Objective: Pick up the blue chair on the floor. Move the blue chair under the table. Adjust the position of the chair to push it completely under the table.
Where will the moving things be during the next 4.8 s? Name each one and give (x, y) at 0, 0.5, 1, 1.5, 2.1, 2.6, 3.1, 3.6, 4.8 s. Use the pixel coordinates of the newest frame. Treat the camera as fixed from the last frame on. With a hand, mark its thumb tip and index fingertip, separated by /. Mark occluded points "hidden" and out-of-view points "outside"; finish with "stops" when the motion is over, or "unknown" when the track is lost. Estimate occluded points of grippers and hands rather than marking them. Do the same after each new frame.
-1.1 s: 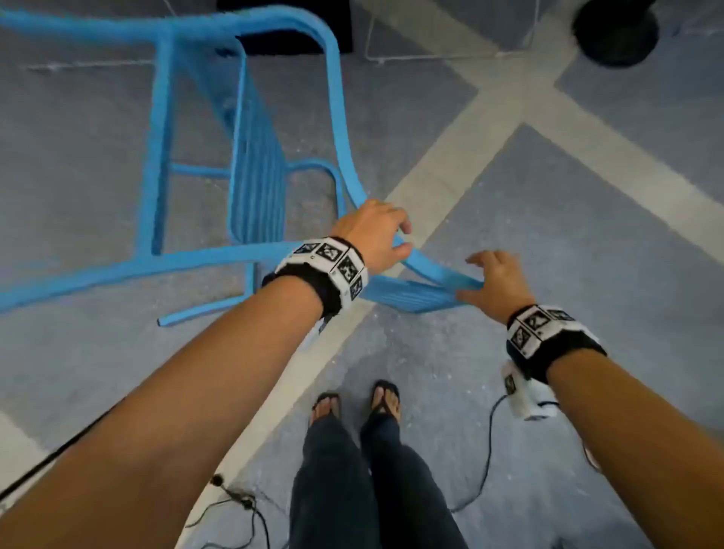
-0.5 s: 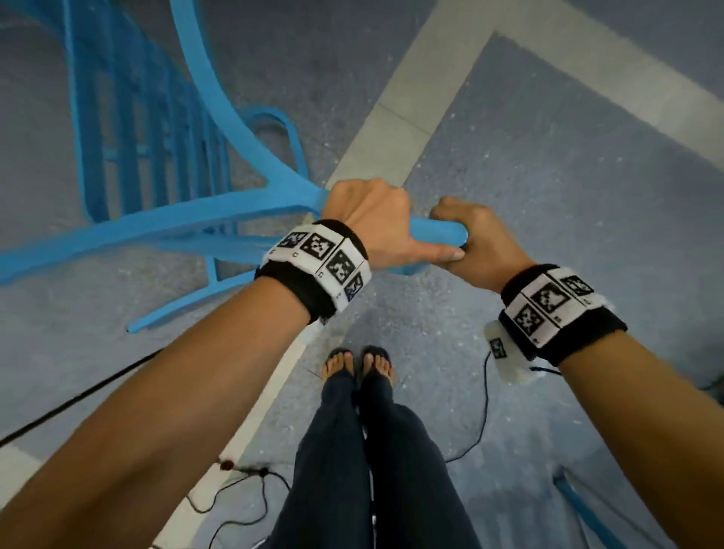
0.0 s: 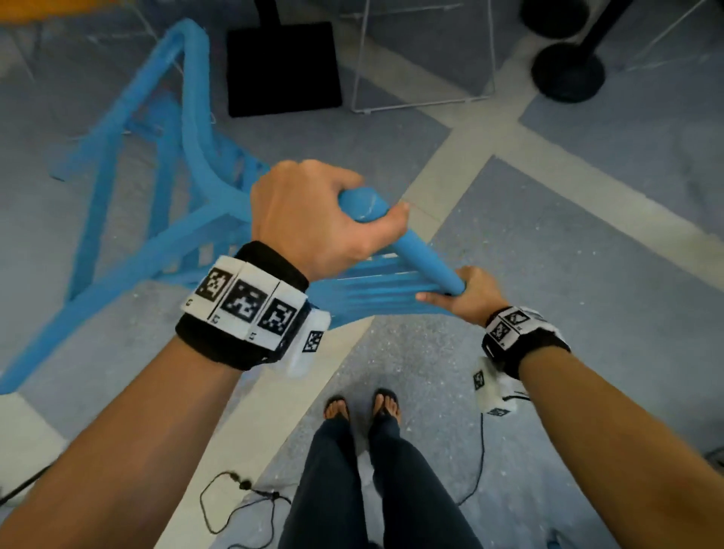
blue slatted metal chair: (226, 221) (79, 342) (130, 330) (166, 346) (171, 226) (139, 42) outside outside outside
left hand: (410, 202)/(338, 228) outside outside (71, 391)/(86, 406) (84, 258)/(97, 284) (69, 62)/(80, 96) outside/(83, 24) outside/(81, 35) (79, 5)/(72, 39)
right hand: (415, 298)/(453, 303) (266, 332)/(339, 305) (220, 375)/(252, 364) (214, 415)/(286, 383) (242, 233)/(285, 254) (201, 46)/(240, 78) outside/(237, 11) outside/(292, 12) outside/(281, 15)

